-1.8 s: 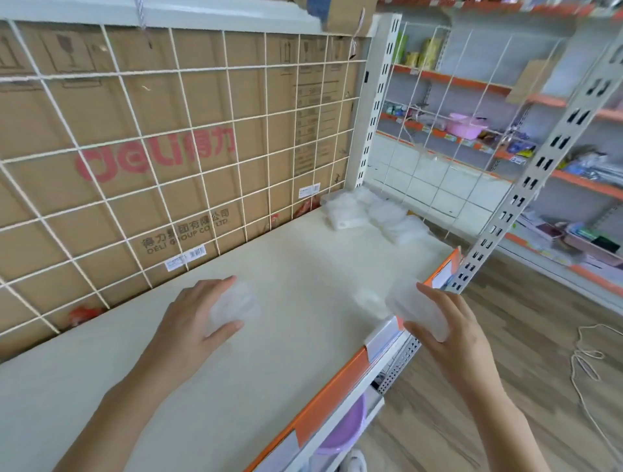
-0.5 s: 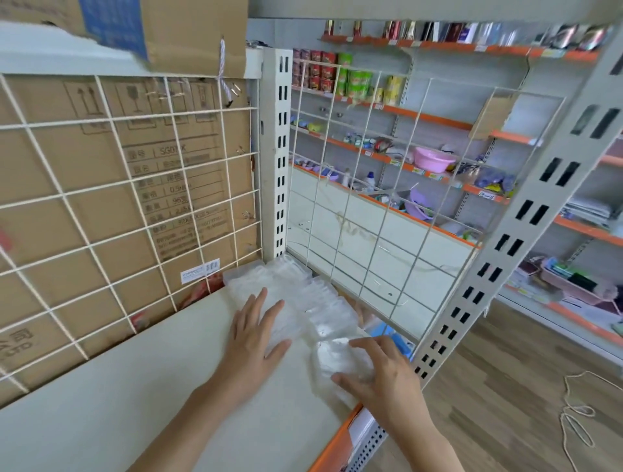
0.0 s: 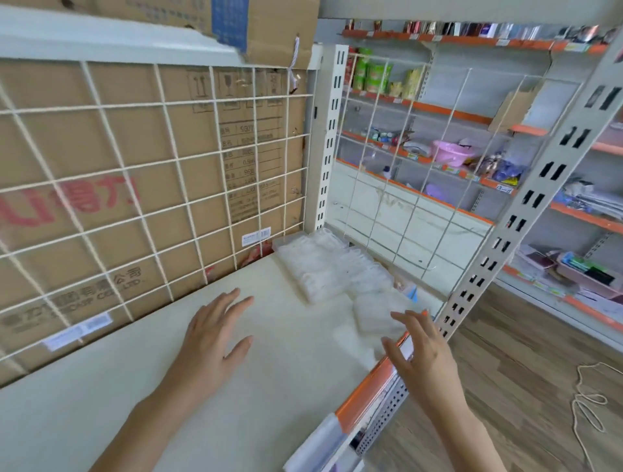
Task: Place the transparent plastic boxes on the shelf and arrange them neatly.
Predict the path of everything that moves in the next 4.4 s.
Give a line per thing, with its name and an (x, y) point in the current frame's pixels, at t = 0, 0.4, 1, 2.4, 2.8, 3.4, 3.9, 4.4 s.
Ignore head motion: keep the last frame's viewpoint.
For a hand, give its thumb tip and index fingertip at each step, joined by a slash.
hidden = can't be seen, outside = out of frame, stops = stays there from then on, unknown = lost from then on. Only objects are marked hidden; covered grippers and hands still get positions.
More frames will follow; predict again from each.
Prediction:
left hand: (250, 334)/(254, 300) outside/(21, 441) unknown
right hand: (381, 338)/(389, 319) (299, 441)/(307, 403) outside unknown

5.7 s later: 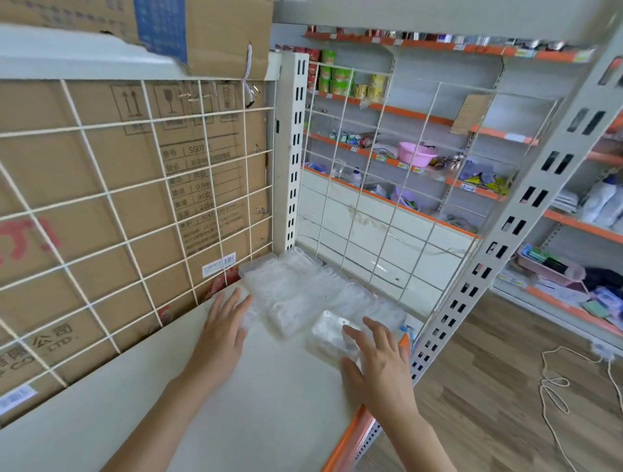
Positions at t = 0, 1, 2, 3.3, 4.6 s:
transparent plastic box: (337, 337) (325, 366) stops
left hand: (243, 321)/(250, 291) outside unknown
right hand: (345, 369)/(345, 333) outside outside unknown

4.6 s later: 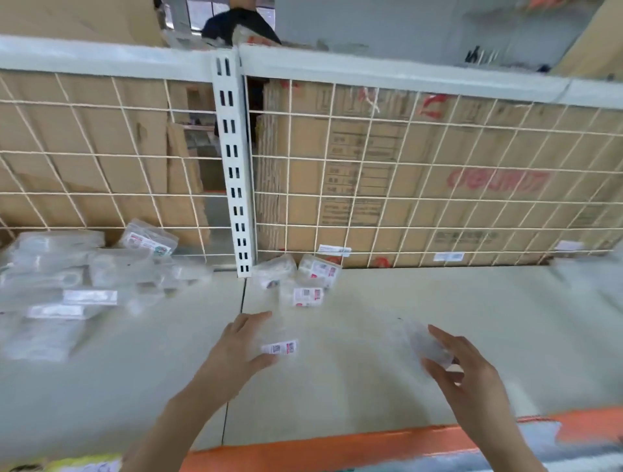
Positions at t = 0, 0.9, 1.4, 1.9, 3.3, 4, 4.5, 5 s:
transparent plastic box with label: (274, 338) (316, 319) stops
transparent plastic box: (424, 345) (571, 379) outside outside outside outside stops
left hand: (280, 354)/(276, 312) (366, 338)/(362, 305) (449, 336)/(450, 314) (517, 325)/(520, 307) (571, 323)/(562, 313) (470, 316)/(453, 302) (317, 337)/(305, 311) outside
right hand: (424, 364)/(424, 330) (556, 395)/(559, 363) outside outside outside outside (476, 322)/(472, 300) (382, 347)/(367, 326)

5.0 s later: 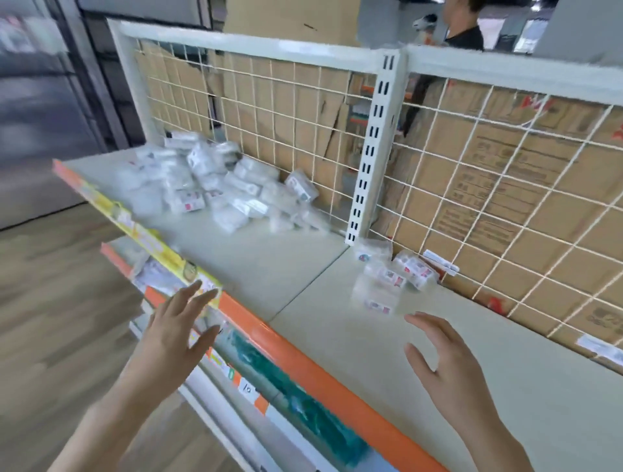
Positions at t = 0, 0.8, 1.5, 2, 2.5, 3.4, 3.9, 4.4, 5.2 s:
transparent plastic box: hidden hidden (180, 185) (176, 171) (223, 193) (451, 328) (571, 402) outside outside
transparent plastic box: hidden (261, 189) (267, 188) (263, 182) (331, 237) outside outside outside outside
left hand: (220, 327)/(216, 296) (145, 217)/(147, 197) (178, 203)/(180, 185) (177, 175)/(178, 165) (217, 197)/(229, 185) (448, 340)/(470, 328) (563, 408)/(602, 405) outside outside
right hand: (406, 343)/(402, 316) (279, 225)/(282, 206) (257, 194)/(275, 181) (256, 190)/(272, 172) (321, 246)/(344, 223) outside outside outside outside

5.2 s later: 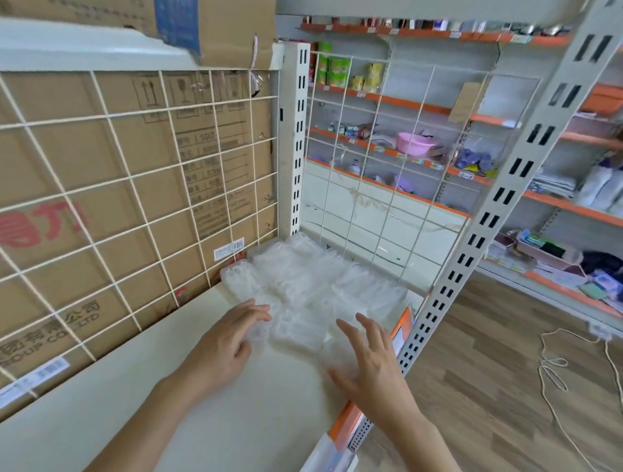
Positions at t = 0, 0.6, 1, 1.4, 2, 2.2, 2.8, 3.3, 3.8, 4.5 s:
transparent plastic box: (345, 348) (357, 338) (361, 338) (360, 345) stops
left hand: (238, 341)/(272, 320) (262, 343)/(278, 315) (266, 345)/(275, 317) (253, 360)/(262, 328) outside outside unknown
right hand: (330, 367)/(336, 320) (345, 364)/(357, 309) (343, 357)/(364, 314) (355, 358)/(369, 316) outside outside outside unknown

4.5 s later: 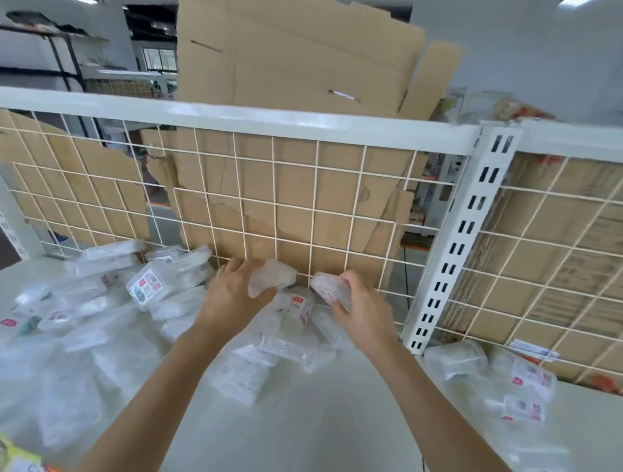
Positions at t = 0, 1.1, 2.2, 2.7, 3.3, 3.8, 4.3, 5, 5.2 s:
transparent plastic box: (270, 277) outside outside outside outside outside outside hidden hidden
transparent plastic box with label: (331, 289) outside hidden outside outside outside outside hidden hidden
left hand: (272, 288)/(261, 261) outside outside outside outside outside outside outside outside
right hand: (332, 295)/(338, 280) outside unknown

